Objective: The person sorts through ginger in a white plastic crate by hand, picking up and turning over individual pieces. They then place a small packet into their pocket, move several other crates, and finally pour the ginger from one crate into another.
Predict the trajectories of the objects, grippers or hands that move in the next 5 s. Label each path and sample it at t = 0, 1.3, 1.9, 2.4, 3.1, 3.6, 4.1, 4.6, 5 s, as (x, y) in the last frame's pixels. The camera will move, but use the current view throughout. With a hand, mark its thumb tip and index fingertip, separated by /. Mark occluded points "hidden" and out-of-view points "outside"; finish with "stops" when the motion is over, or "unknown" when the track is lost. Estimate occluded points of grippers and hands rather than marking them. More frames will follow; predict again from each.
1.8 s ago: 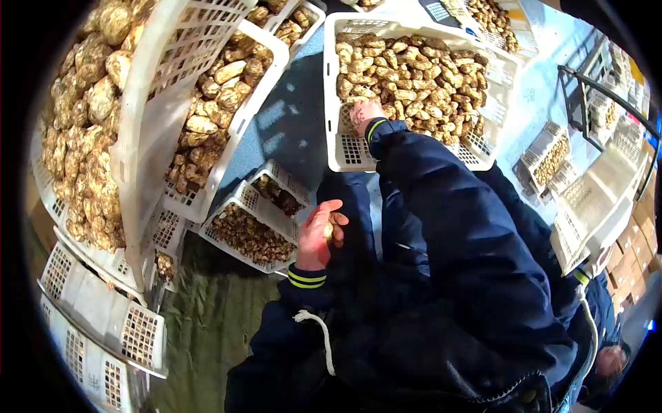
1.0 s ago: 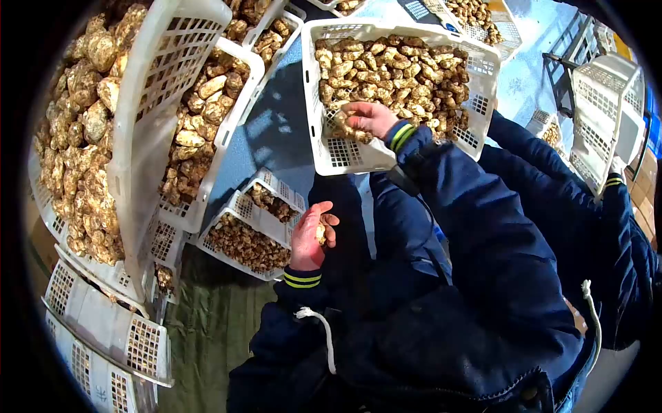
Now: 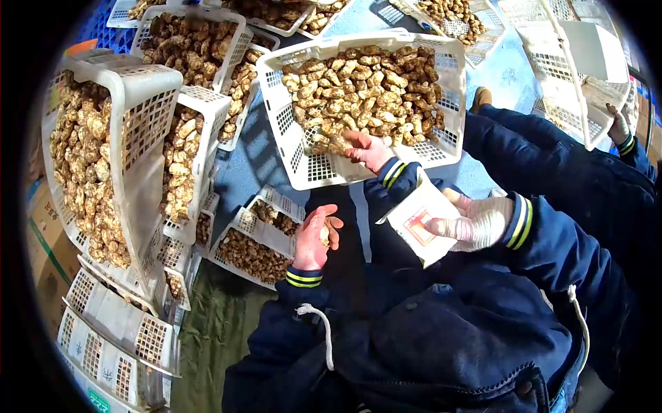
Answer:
white packet with red label: (422, 224) (422, 224) (422, 224) (376, 263) (344, 248) (456, 323) (463, 346) (425, 411) (412, 396)
left hand: (318, 207)/(333, 207) (320, 205)/(336, 207) (341, 209)/(358, 217) (358, 241)/(361, 240) (305, 255)/(312, 233) (451, 310)/(444, 286) (464, 328)/(448, 314) (406, 392)/(411, 377) (404, 376)/(409, 364)
right hand: (347, 147)/(343, 127) (367, 114)/(361, 105) (389, 98)/(391, 88) (373, 175)/(372, 159) (416, 228)/(390, 209) (485, 340)/(480, 319) (469, 371)/(473, 359) outside/(442, 410) outside

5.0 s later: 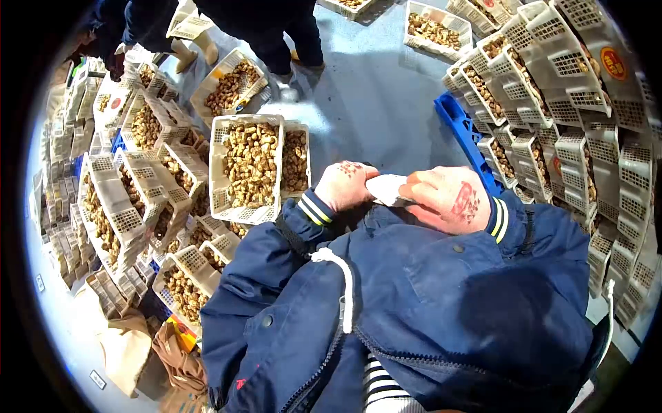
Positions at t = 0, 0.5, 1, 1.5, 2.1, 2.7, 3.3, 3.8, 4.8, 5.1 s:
white packet with red label: (389, 190) (397, 205) (403, 201) (387, 216) (395, 224) (378, 233) (387, 224) (413, 211) (418, 177) (418, 179)
left hand: (378, 189)/(373, 179) (379, 185)/(376, 178) (391, 187)/(389, 184) (394, 183)/(389, 179) (405, 191)/(403, 184) (391, 198)/(397, 195) (408, 189)/(410, 181) (414, 189)/(412, 181) (405, 178)/(398, 176) (409, 169)/(401, 167)
right hand: (416, 206)/(409, 191) (428, 222)/(422, 212) (429, 200)/(427, 193) (417, 234)/(407, 223) (415, 241)/(405, 229) (404, 245)/(395, 234) (411, 235)/(404, 211) (422, 224)/(424, 209) (440, 199)/(424, 181) (428, 185)/(419, 168)

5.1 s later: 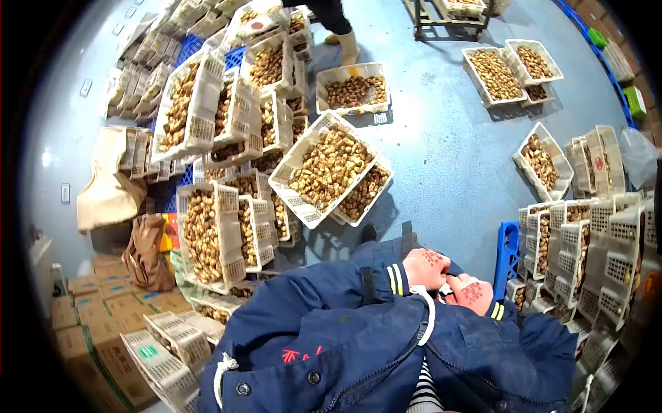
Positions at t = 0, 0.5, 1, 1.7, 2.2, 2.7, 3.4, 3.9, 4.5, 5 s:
small pale oval ginger piece: hidden hidden hidden (317, 214) (308, 211) (315, 205) (318, 209) (310, 225) stops
white packet with red label: (444, 289) (430, 277) hidden hidden hidden hidden hidden hidden hidden hidden
left hand: (444, 274)/(439, 268) (422, 262)/(418, 258) (366, 239)/(367, 239) (310, 209)/(315, 206) (300, 210)/(307, 204) (305, 205)/(314, 197) (311, 206)/(317, 203) (304, 221)/(309, 217) stops
right hand: (447, 295)/(451, 278) (436, 282)/(431, 248) (381, 246)/(379, 230) (340, 150)/(339, 149) (320, 144)/(318, 149) (319, 140)/(320, 146) (319, 151)/(319, 144) (307, 204)/(305, 193) (305, 203)/(299, 193) (329, 161)/(331, 159)

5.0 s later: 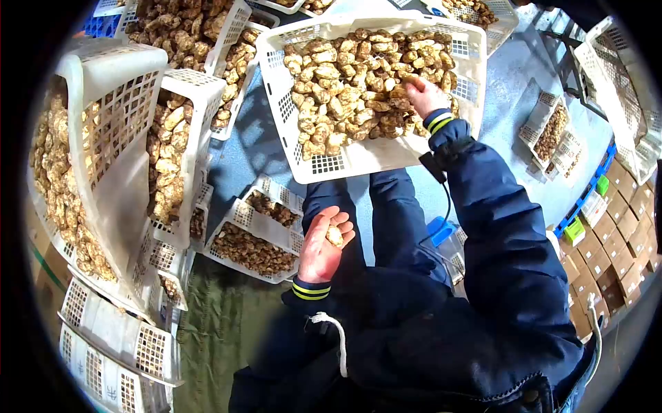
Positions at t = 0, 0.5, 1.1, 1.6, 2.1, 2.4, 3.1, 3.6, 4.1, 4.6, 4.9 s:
small pale oval ginger piece: (335, 236) (310, 228) (314, 227) (301, 225) (279, 213) (297, 216) (324, 207) (323, 203) (330, 207) (323, 206) (316, 207)
mottled tan ginger piece: hidden hidden hidden hidden hidden hidden hidden (408, 105) (422, 113) (403, 105) hidden
left hand: (321, 216)/(332, 208) (299, 209)/(314, 197) (307, 205)/(318, 199) (295, 196)/(308, 194) (284, 181)/(290, 180) (294, 189)/(308, 185) (323, 194)/(324, 171) (317, 179)/(328, 171) (330, 183)/(337, 179) (316, 182)/(327, 176) (306, 181)/(320, 176)
right hand: (402, 84)/(402, 77) (332, 109)/(331, 98) (384, 84)/(381, 76) (374, 74)/(376, 70) (404, 95)/(430, 88) (340, 104)/(367, 82) (405, 100)/(409, 99) (419, 111)/(410, 86) (429, 108)/(420, 96) (403, 98)/(403, 92) (381, 107)/(390, 100)

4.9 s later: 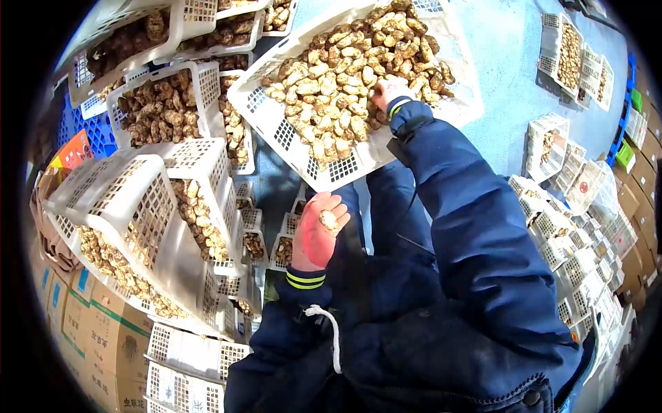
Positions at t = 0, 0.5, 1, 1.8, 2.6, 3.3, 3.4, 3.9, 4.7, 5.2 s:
small pale oval ginger piece: (328, 220) (330, 219) (334, 221) (326, 220) (329, 220) (329, 220) (328, 220) (329, 219) (338, 223) (312, 224)
long tan ginger piece: (376, 93) (383, 101) (405, 59) hidden hidden hidden hidden hidden hidden hidden
pale oblong ginger piece: hidden hidden hidden hidden (368, 84) (370, 90) (370, 91) (362, 95) (343, 194) (335, 184)
left hand: (311, 202)/(326, 191) (318, 199)/(329, 190) (324, 201)/(334, 193) (310, 202)/(324, 191) (317, 198)/(327, 192) (313, 201)/(327, 192) (313, 200)/(327, 192) (321, 196)/(327, 194) (323, 201)/(325, 174) (287, 218)/(281, 176)
right hand: (372, 97)/(379, 86) (395, 93)/(379, 83) (408, 50)/(407, 38) (360, 91)/(363, 82) (387, 79)/(368, 63) (375, 86)/(364, 75) (375, 83)/(364, 73) (376, 85)/(360, 79) (354, 183)/(332, 150) (350, 178)/(341, 143)

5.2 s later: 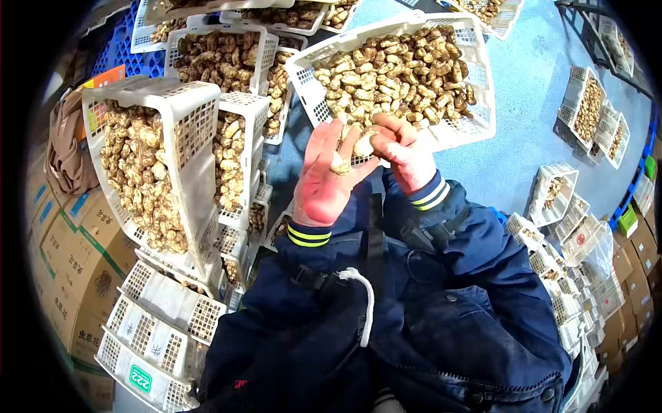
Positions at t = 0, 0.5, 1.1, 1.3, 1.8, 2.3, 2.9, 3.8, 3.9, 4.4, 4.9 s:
small pale oval ginger piece: (339, 166) (330, 166) (349, 179) (360, 182) (350, 190) (345, 185) (348, 182) (348, 180) (347, 179) (357, 174) (364, 175)
pale oblong ginger piece: (364, 146) (350, 156) (403, 109) (466, 34) hidden hidden hidden hidden hidden hidden hidden
slender brown ginger piece: hidden hidden hidden hidden hidden hidden hidden hidden hidden (430, 65) (445, 52)
left hand: (322, 154)/(325, 123) (311, 157)/(308, 130) (336, 164)/(340, 143) (350, 163)/(358, 149) (346, 169)/(354, 165) (337, 164)/(349, 160) (345, 162)/(354, 157) (347, 164)/(359, 158) (342, 162)/(354, 157) (356, 157)/(363, 154) (363, 158)/(369, 159)
right hand: (378, 140)/(376, 117) (350, 169)/(350, 141) (417, 110)/(410, 88) (473, 47)/(465, 42) (413, 55)/(428, 37) (412, 71)/(416, 59) (394, 46)/(392, 37) (439, 44)/(441, 41) (437, 44)/(439, 42) (443, 60)/(431, 56) (448, 42)/(451, 35)

